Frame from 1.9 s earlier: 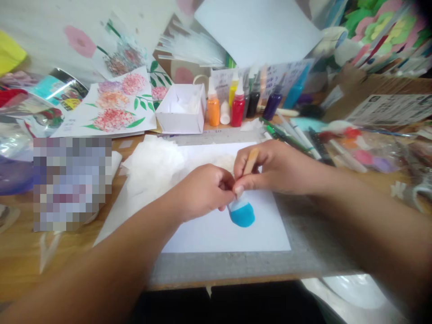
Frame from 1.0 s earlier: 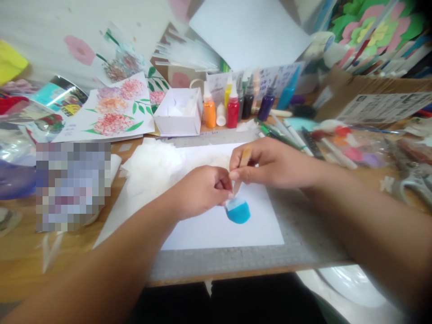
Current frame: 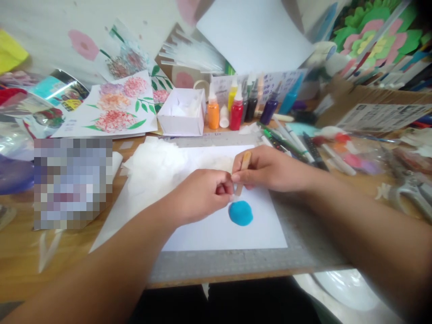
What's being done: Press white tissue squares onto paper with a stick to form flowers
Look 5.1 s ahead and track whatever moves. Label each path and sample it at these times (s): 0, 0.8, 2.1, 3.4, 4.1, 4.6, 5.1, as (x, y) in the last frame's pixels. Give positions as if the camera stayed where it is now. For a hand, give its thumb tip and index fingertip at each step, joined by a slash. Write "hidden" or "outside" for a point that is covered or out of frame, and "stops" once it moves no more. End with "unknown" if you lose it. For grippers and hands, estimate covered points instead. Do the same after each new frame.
wooden craft stick: (243, 171) (259, 139) (241, 176) (248, 164) (240, 168) (240, 174) (238, 179)
white tissue square: hidden hidden (223, 189) (228, 195) (229, 193) (232, 202) (234, 200)
left hand: (233, 197)/(229, 199) (192, 162)/(194, 155) (218, 179)/(213, 183) (214, 199)/(217, 204) (218, 192)/(217, 195) (224, 204)/(226, 207) (227, 198)/(227, 201)
right hand: (233, 179)/(244, 185) (251, 129)/(253, 143) (228, 183)/(235, 189) (232, 167)/(244, 178) (224, 170)/(242, 184) (226, 178)/(237, 188) (227, 185)/(235, 195)

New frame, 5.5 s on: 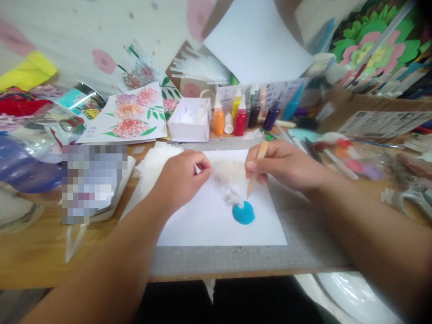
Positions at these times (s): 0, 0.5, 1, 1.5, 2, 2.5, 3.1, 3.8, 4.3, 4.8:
wooden craft stick: (257, 168) (244, 177) (246, 177) (248, 171) (239, 183) (240, 186) (257, 146) (231, 141) (238, 143) (236, 187)
left hand: (210, 171)/(209, 174) (202, 165)/(199, 162) (202, 168)/(204, 172) (222, 205)/(227, 210) (228, 208)/(232, 212) (231, 200)/(233, 203) (216, 182)/(218, 187) (201, 168)/(206, 171) (202, 169)/(211, 149) (201, 197)/(209, 201)
right hand: (240, 170)/(250, 180) (230, 178)/(242, 188) (234, 177)/(243, 187) (235, 172)/(246, 183) (230, 188)/(233, 196) (231, 186)/(235, 199) (248, 142)/(247, 155) (221, 146)/(221, 155) (228, 139)/(230, 150) (230, 195)/(236, 200)

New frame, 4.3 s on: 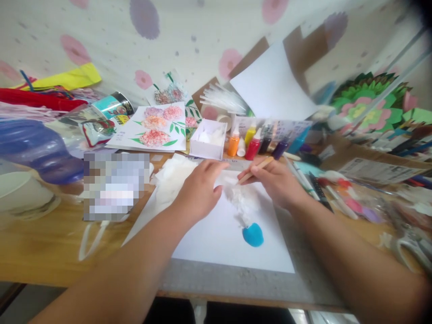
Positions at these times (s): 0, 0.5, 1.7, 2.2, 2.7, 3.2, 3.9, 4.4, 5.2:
wooden craft stick: (257, 168) (254, 209) (254, 204) (253, 205) (269, 196) (257, 204) stops
white tissue square: hidden (237, 214) (254, 224) (252, 226) (247, 220) (247, 220) hidden hidden hidden
white tissue square: hidden hidden hidden hidden hidden hidden (219, 191) (239, 220) (246, 230)
left hand: (218, 185)/(229, 169) (215, 212)/(222, 218) (231, 227)/(236, 238) (242, 221)/(236, 226) (205, 179)/(205, 179) (204, 187)/(209, 190) (218, 190)/(217, 187) (234, 219)/(233, 219) (245, 234)/(245, 227)
right hand: (249, 164)/(247, 173) (248, 214)/(252, 221) (248, 208)/(252, 214) (248, 211)/(252, 218) (260, 196)/(265, 202) (250, 207)/(252, 215) stops

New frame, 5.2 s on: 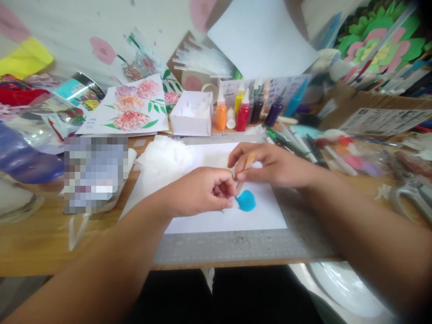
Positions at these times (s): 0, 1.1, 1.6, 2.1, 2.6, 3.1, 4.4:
wooden craft stick: (245, 173) (243, 179) (232, 181) (240, 170) (237, 176) (237, 176) (240, 175)
white tissue square: (234, 202) (240, 200) (234, 200) (238, 191) (237, 193) (237, 193) hidden
white tissue square: hidden hidden hidden hidden hidden (170, 163) (210, 188)
left hand: (234, 206)/(235, 199) (239, 194)/(236, 192) (239, 213)/(228, 197) (229, 195)/(225, 197) (214, 163)/(211, 165) (172, 168)/(176, 162) (198, 186)/(198, 192)
right hand: (238, 179)/(240, 184) (237, 186)/(237, 192) (230, 188)/(237, 196) (232, 174)/(240, 181) (229, 182)/(236, 190) (229, 178)/(238, 187) (233, 178)/(237, 186)

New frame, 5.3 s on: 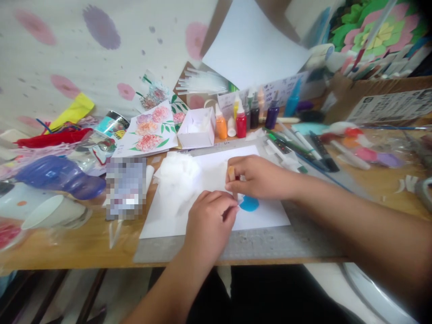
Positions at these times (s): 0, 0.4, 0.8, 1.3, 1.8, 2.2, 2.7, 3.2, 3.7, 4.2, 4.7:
wooden craft stick: (233, 182) (234, 183) (236, 176) (236, 178) (237, 175) (239, 183) (236, 182) (244, 176) (238, 191) (239, 190) (241, 188)
white tissue square: hidden hidden hidden hidden hidden (182, 188) (235, 211) (239, 207) (230, 208) (228, 208) (232, 210)
left hand: (233, 207)/(239, 210) (232, 205)/(237, 208) (232, 206)/(237, 205) (167, 204)/(169, 199) (188, 195)/(182, 184) (182, 192)/(181, 186) (230, 210)/(232, 213) (236, 203)/(236, 205) (239, 203)/(233, 204) (229, 205)/(227, 202) (233, 211)/(235, 211)
right hand: (229, 186)/(234, 193) (231, 186)/(239, 193) (230, 179)/(238, 185) (228, 182)/(237, 191) (228, 179)/(237, 187) (232, 190)/(240, 197) (229, 187)/(234, 192) (236, 183)/(244, 189) (236, 203)/(238, 207) (237, 203)/(239, 206) (238, 201)/(240, 203)

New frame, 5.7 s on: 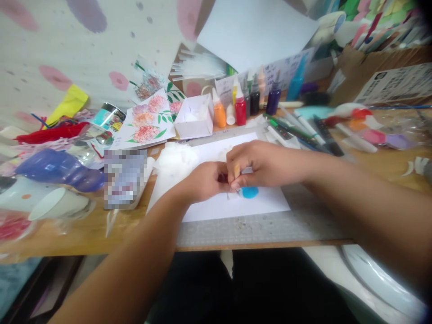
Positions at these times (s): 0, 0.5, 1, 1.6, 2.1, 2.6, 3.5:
wooden craft stick: (237, 177) (223, 175) (234, 150) (228, 164) (235, 148) (243, 159) (239, 171)
white tissue square: (232, 193) (231, 188) (230, 182) (230, 182) (230, 182) hidden hidden
white tissue square: hidden hidden hidden (172, 197) (168, 196) (252, 212) (240, 189)
left hand: (240, 189)/(235, 186) (233, 188)/(228, 187) (159, 177)/(158, 175) (173, 197)/(171, 197) (169, 193)/(171, 192) (247, 203)/(251, 207) (233, 191)/(234, 192)
right hand: (234, 186)/(237, 190) (224, 183)/(233, 188) (224, 154)/(230, 163) (220, 170)/(236, 174) (224, 149)/(232, 157) (233, 164)/(242, 168) (242, 182)/(240, 183)

